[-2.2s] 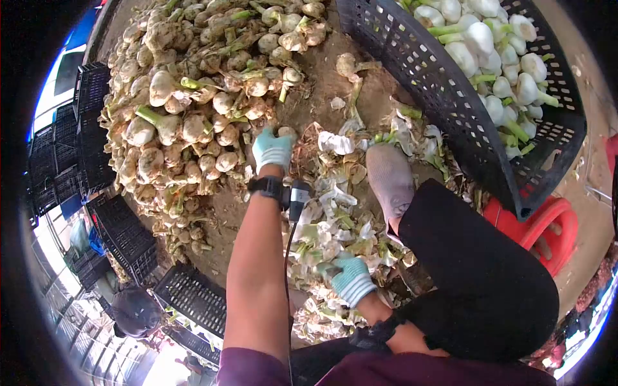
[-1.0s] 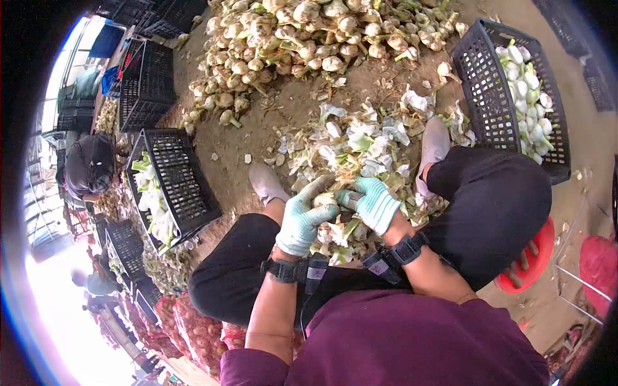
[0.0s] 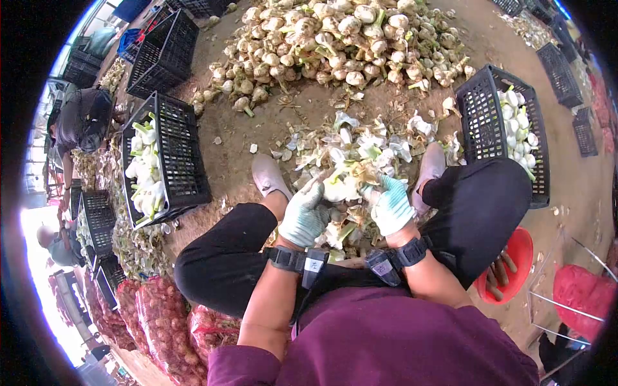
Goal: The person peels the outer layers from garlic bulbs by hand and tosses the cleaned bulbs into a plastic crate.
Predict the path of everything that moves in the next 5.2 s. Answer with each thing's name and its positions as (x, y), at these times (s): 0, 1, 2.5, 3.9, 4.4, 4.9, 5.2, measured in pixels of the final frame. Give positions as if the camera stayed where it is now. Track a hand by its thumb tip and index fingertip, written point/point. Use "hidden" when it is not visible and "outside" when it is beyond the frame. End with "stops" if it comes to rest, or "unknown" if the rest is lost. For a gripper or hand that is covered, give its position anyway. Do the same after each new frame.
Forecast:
garlic bulb: (335, 189) (333, 203) (334, 207) (469, 110) hidden hidden hidden
garlic bulb: (449, 104) (449, 104) (449, 104) (449, 104) (424, 123) (382, 156) (356, 184)
left hand: (324, 185)/(335, 172) (323, 198)/(328, 187) (335, 184)/(343, 186) (476, 99)/(468, 101) (446, 111)/(454, 107) (400, 154)/(394, 135) (378, 186)/(370, 164)
right hand: (361, 193)/(362, 180) (354, 205)/(355, 189) (380, 193)/(378, 181) (390, 170)/(388, 165) (408, 167)/(406, 160) (404, 157)/(399, 155) (377, 179)/(377, 173)

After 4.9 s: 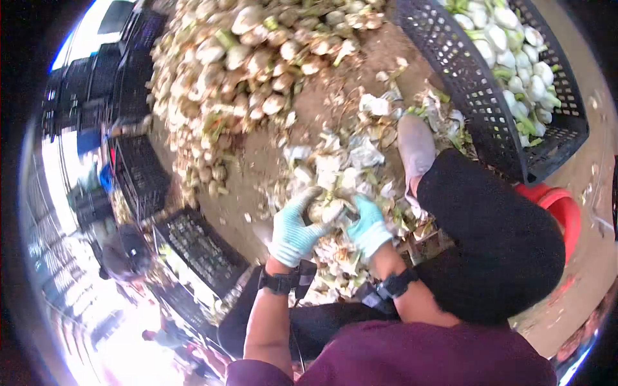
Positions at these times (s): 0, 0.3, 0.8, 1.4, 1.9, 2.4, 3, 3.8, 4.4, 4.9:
garlic bulb: (326, 209) (314, 256) (299, 273) (308, 280) (306, 275) (309, 259) (314, 256) (304, 275) (301, 255) (301, 247)
left hand: (332, 216)/(319, 191) (315, 277)/(304, 249) (275, 308)/(277, 280) (279, 312)/(288, 286) (275, 301)/(293, 296) (268, 292)/(281, 271) (268, 274)/(295, 277) (278, 312)/(283, 282) (278, 286)/(282, 260) (260, 249)/(286, 232)
right hand: (353, 195)/(348, 192) (319, 260)/(322, 245) (312, 279)/(304, 266) (294, 308)/(299, 298) (300, 298)/(294, 287) (309, 284)/(308, 277) (305, 289)/(307, 278) (332, 247)/(322, 227) (314, 276)/(309, 270) (315, 258)/(313, 236)

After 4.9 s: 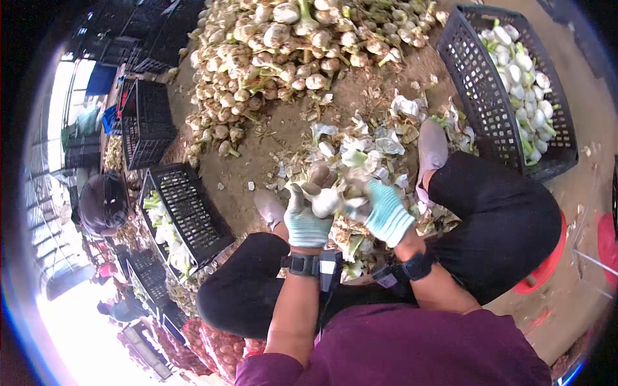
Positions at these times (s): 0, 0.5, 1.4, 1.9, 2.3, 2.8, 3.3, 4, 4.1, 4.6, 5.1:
garlic bulb: (325, 202) (335, 159) hidden hidden hidden hidden hidden hidden hidden hidden hidden
large garlic bulb: hidden hidden (297, 79) (329, 222) (313, 247) (301, 254) (320, 266) (328, 246) (323, 235) (329, 248) (319, 244)
left hand: (291, 185)/(322, 176) (296, 145)/(330, 139) (295, 89)/(293, 66) (344, 232)/(325, 199) (318, 257)/(313, 224) (278, 255)/(294, 229) (315, 250)/(319, 240) (310, 220)/(318, 211) (294, 214)/(313, 207) (314, 228)/(318, 216) (293, 221)/(321, 215)
right hand: (348, 205)/(349, 184) (364, 192)/(369, 173) (364, 163)/(355, 165) (335, 211)/(341, 209) (341, 236)/(337, 221) (331, 234)/(333, 219) (325, 244)/(323, 240) (356, 204)/(350, 195) (354, 208)/(354, 197) (347, 242)/(340, 232) (343, 235)/(340, 223)

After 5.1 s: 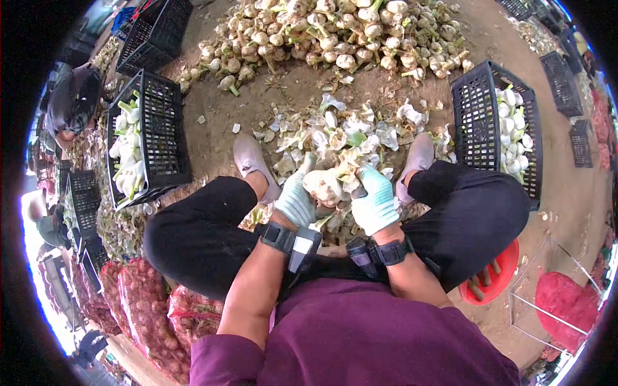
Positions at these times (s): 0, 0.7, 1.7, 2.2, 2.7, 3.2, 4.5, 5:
large garlic bulb: (323, 186) (329, 173) (318, 181) (311, 166) (303, 170) (282, 176) hidden hidden
garlic bulb with thick green stem: (368, 14) (368, 14) (368, 14) (368, 14) (368, 14) (368, 14) (374, 9) (371, 81)
left hand: (305, 155)/(333, 159) (308, 158)/(334, 162) (313, 201)/(318, 160) (279, 157)/(283, 155) (274, 149)/(295, 149) (268, 153)/(289, 155) (383, 22)/(373, 7) (383, 83)/(374, 63)
right hand: (354, 183)/(354, 171) (352, 187)/(350, 171) (350, 184)/(351, 170) (344, 174)/(344, 176) (318, 188)/(326, 178) (329, 182)/(335, 146) (337, 162)/(334, 153) (396, 130)/(387, 124)

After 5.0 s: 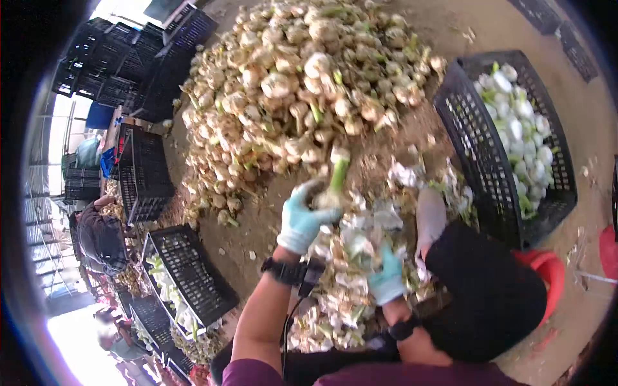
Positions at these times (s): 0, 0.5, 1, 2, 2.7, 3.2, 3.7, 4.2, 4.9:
garlic bulb with thick green stem: (329, 201) (322, 326) (294, 346) (293, 359) (302, 361) (248, 358) (133, 318) hidden hidden
garlic bulb: hidden (378, 215) (378, 215) (378, 215) (378, 215) hidden hidden hidden (352, 288)
left hand: (338, 209)/(320, 181) (334, 336)/(318, 302) (287, 331)/(295, 311) (289, 356)/(293, 324) (290, 348)/(302, 329) (231, 334)/(247, 328) (144, 304)/(149, 289) (372, 221)/(365, 207) (364, 305)/(351, 276)
right hand: (377, 245)/(368, 236) (340, 309)/(341, 300) (329, 329)/(327, 322) (318, 345)/(311, 334) (325, 347)/(318, 334) (328, 325)/(332, 310) (336, 317)/(331, 312) (365, 291)/(360, 278) (361, 285)/(364, 280)

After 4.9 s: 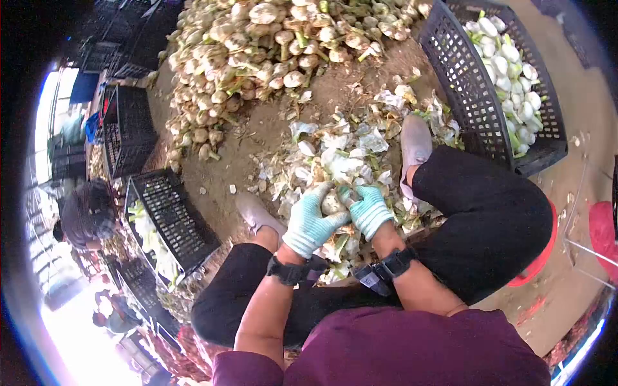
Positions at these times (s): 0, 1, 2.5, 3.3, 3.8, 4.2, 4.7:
garlic bulb: (333, 204) (294, 246) (301, 260) (294, 226) (305, 175) (486, 54) hidden
left hand: (347, 216)/(332, 183) (282, 243)/(299, 227) (303, 274)/(292, 208) (260, 201)/(284, 191) (279, 155)/(311, 148) (415, 56)/(418, 53) (412, 109)/(417, 96)
right hand: (343, 194)/(346, 191) (321, 237)/(319, 225) (328, 245)/(323, 216) (341, 214)/(337, 186) (339, 232)/(331, 222) (374, 190)/(369, 177) (386, 168)/(390, 160)

